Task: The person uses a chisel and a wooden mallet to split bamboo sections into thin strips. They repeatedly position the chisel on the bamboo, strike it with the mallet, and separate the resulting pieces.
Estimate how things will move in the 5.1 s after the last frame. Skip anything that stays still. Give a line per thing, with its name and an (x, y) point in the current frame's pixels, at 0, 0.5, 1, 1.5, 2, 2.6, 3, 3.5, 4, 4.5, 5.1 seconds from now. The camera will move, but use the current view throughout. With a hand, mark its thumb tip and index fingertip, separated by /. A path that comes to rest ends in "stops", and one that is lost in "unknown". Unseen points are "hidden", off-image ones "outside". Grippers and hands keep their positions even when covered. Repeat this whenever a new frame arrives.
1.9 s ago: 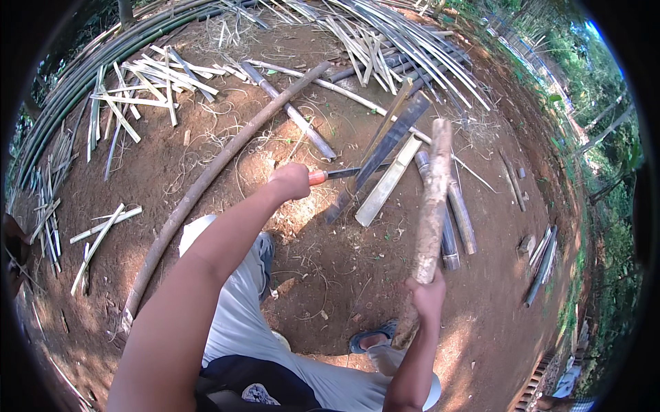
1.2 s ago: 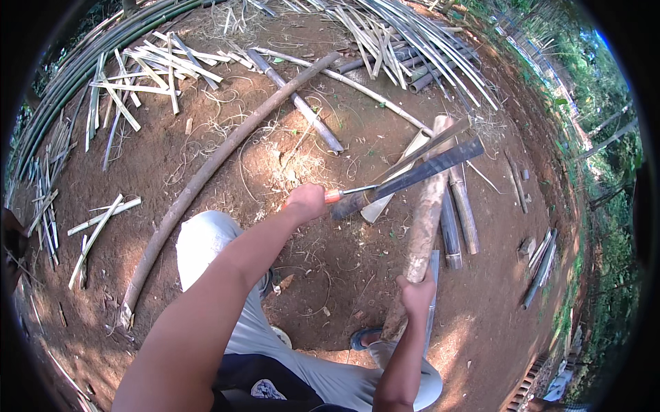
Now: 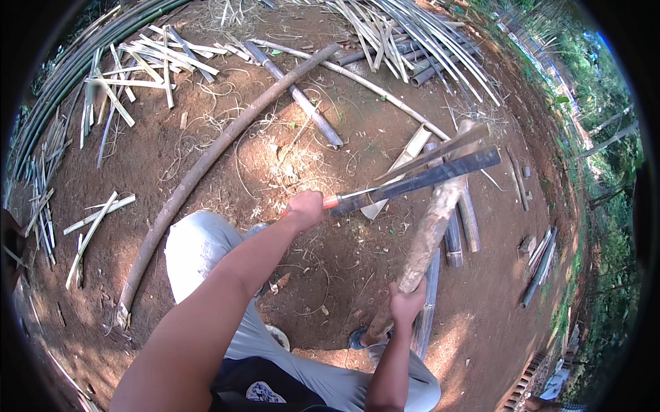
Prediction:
machete with orange handle: (345, 197) (337, 197) (335, 200) (327, 200) (324, 202) (325, 209) (323, 222) (323, 222) (323, 222) (323, 222) (353, 245)
wooden log mallet: (425, 242) (397, 236) (394, 239) (384, 245) (366, 253) (353, 250) stops
split bamboo strip: (423, 160) (417, 150) (415, 151) (413, 144) (402, 138) (411, 155) (414, 167) (391, 131) (346, 141) (392, 180) (401, 178)
split bamboo strip: (421, 180) (415, 173) (412, 174) (407, 164) (401, 157) (410, 181) (421, 194) (407, 210) (438, 242) (369, 232) (369, 232)
left hand: (318, 212)/(316, 205) (313, 213)/(309, 209) (308, 212)/(306, 208) (302, 215)/(297, 207) (301, 216)/(295, 208) (304, 228)/(301, 218) (347, 173)/(339, 164) (415, 101)/(396, 117) (261, 18)/(288, 48) (404, 64)/(399, 108) (407, 77)/(392, 111)
right hand: (393, 282)/(415, 271) (370, 286)/(389, 276) (359, 287)/(381, 277) (358, 289)/(378, 280) (351, 295)/(370, 286) (437, 158)/(447, 155) (434, 178)/(428, 178) (400, 201)/(398, 200) (484, 247)/(475, 242) (426, 258)/(426, 261) (315, 254)/(319, 258)

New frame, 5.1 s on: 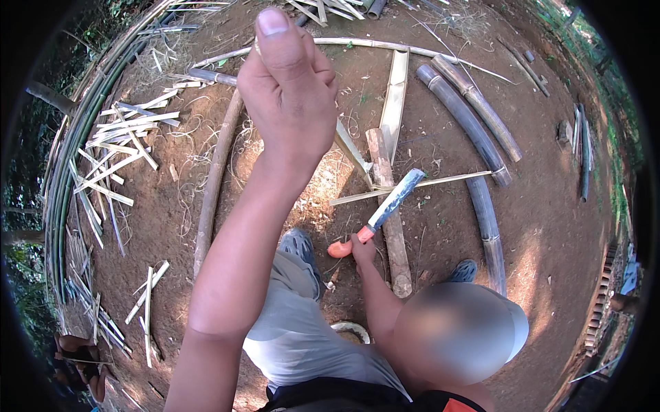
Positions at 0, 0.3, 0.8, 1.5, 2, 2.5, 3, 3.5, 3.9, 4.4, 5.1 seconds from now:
machete with orange handle: (379, 216) (406, 217) (383, 236) (411, 264) stops
split bamboo strip: (349, 147) (327, 162) (319, 169) (252, 147) (231, 131) (260, 122) (316, 142) (331, 130) (404, 105) (390, 117) (140, 235)
split bamboo strip: (412, 186) (412, 186) (412, 186) (412, 186) (373, 178) (394, 110) (113, 321) (290, 137) (393, 10) (236, 20) (104, 226)
left hand: (256, 12)/(303, 61) (282, 21)/(308, 67) (262, 21)/(294, 67) (76, 157)/(134, 131) (122, 63)/(163, 84) (179, 25)/(220, 49) (204, 26)/(241, 34) (206, 24)/(245, 29) (403, 17)/(376, 37) (360, 34)/(351, 27) (165, 295)/(157, 297)
right hand: (353, 235)/(360, 236) (387, 247)/(393, 244) (373, 270)/(376, 268) (395, 272)/(406, 278) (365, 205)/(362, 208) (390, 240)/(395, 244) (364, 256)/(381, 220) (368, 213)/(384, 188) (398, 138)/(423, 118) (373, 145)/(401, 98) (405, 249)/(409, 235)

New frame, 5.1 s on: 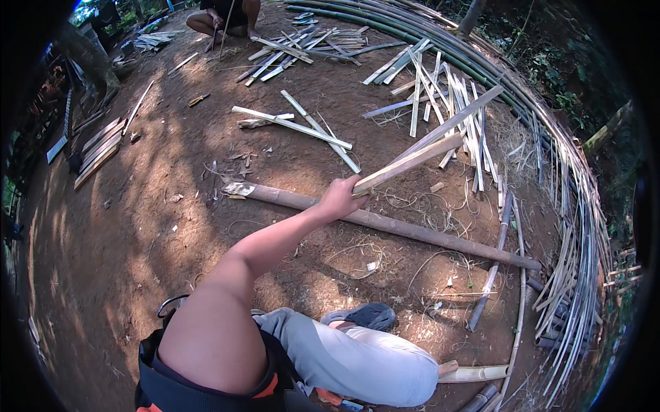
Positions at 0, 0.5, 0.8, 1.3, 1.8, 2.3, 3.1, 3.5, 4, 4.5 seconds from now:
wooden log mallet: (445, 369) (445, 369) (445, 369) (445, 369) (445, 369) (397, 382) (393, 337) (356, 355) stops
split bamboo strip: (407, 163) (272, 274) (304, 237) (289, 112) stops
split bamboo strip: (433, 135) (293, 255) (330, 216) (294, 83) stops
wide half-round bamboo section: (474, 374) (474, 374) (474, 374) (474, 374) (474, 374) (474, 374) (474, 374) (474, 382) (485, 379) outside
left hand: (367, 199)/(363, 187) (240, 289)/(234, 280) (270, 252)/(266, 245) (360, 111)/(353, 101) outside/(487, 411) (462, 397)/(457, 386) (444, 395)/(444, 385) (425, 388)/(425, 387) (435, 382)/(438, 370) outside
right hand: (368, 401)/(374, 400) (331, 311)/(339, 310) (332, 319)/(340, 317) (332, 395)/(340, 393) (342, 408)/(348, 406) (344, 389)/(342, 391) (361, 364)/(370, 375) (421, 382)/(413, 390) (430, 381)/(426, 383) outside

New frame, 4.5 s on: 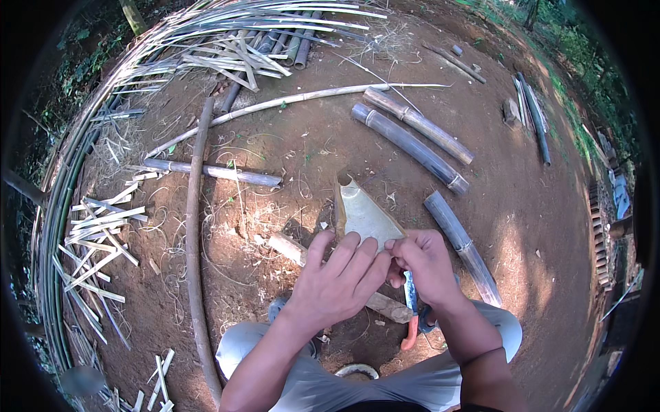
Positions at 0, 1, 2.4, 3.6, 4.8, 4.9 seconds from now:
machete with orange handle: (411, 304) (411, 304) (411, 304) (429, 248) (383, 302) (385, 299)
wooden log mallet: (356, 288) (344, 280) (337, 277) (363, 353) stops
wide half-round bamboo section: (363, 214) (311, 203) (309, 201) (340, 199) (343, 183) (343, 182)
left hand: (367, 274)/(376, 257) (273, 206)/(254, 208) (264, 205)/(262, 197) (309, 187)/(322, 177) (337, 201)/(310, 177) (328, 212)/(307, 190)
right hand: (388, 238)/(392, 260) (405, 315)/(417, 314) (400, 319)/(406, 322) (405, 294)/(430, 256) (346, 305)/(388, 239) (346, 304)/(387, 236)

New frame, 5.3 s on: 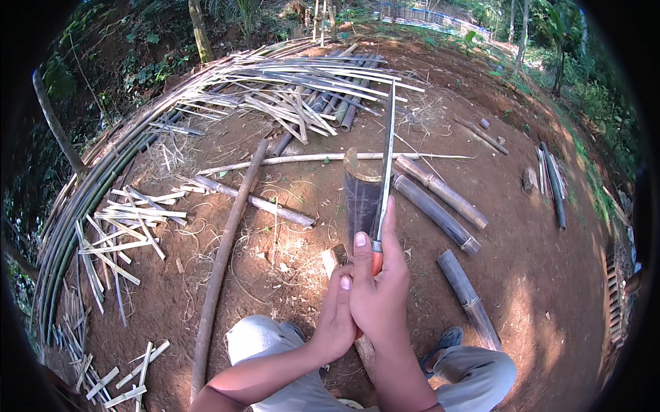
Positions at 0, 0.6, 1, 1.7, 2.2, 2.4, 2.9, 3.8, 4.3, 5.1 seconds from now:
machete with orange handle: (383, 206) (357, 193) (371, 202) (367, 199) (370, 201) (373, 203) (376, 203) (372, 201) (376, 207) (346, 191)
wooden log mallet: (356, 335) (356, 335) (356, 335) (356, 335) (356, 335) (356, 335) (356, 335) (356, 335) (353, 321) (413, 306)
wide half-round bamboo section: (362, 206) (367, 198) (376, 200) (381, 208) (376, 200) (376, 200) (381, 200) (379, 200) (385, 204) (353, 203)
left hand: (343, 273)/(364, 271) (359, 270)/(355, 262) (364, 273)/(354, 257) (362, 268)/(354, 256) (362, 268)/(354, 253) (366, 271)/(357, 254) (369, 270)/(359, 255) (366, 269)/(359, 259) (363, 280)/(356, 266) (333, 262)/(334, 260)
right hand: (361, 240)/(387, 206) (366, 195)/(373, 184) (380, 200)/(389, 192) (384, 197)/(394, 193) (379, 197)/(388, 188) (380, 198)/(389, 188) (385, 199)/(391, 189) (378, 202)/(388, 185) (343, 339)/(368, 324) (435, 323)/(440, 296)

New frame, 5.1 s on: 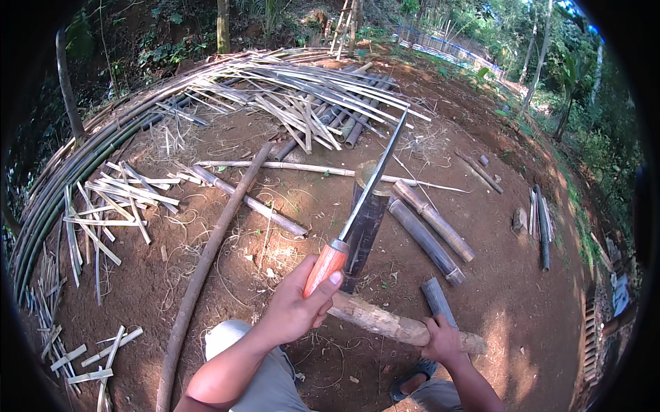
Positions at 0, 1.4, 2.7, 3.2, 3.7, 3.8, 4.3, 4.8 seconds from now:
machete with orange handle: (357, 209) (365, 210) (390, 235) (373, 246) (358, 230) (368, 232) (380, 240) (370, 262)
wooden log mallet: (397, 328) (470, 152) (520, 167) (454, 229) (436, 279) (436, 280) (537, 281) (438, 293)
wide half-round bamboo section: (366, 221) (344, 212) (373, 229) (381, 224) (384, 234) (390, 235) (395, 235) (402, 238)
left hand: (340, 276)/(338, 274) (371, 275)/(355, 270) (389, 299)/(373, 287) (365, 306)/(353, 295) (321, 263)/(312, 249) (333, 263)/(323, 249) (327, 270)/(327, 260) (329, 283)/(328, 273)
right hand: (417, 346)/(425, 321) (476, 224)/(497, 196) (517, 225)/(533, 178) (452, 270)/(466, 236) (413, 308)/(434, 290) (411, 310)/(432, 292) (525, 271)/(541, 258) (428, 300)/(440, 286)

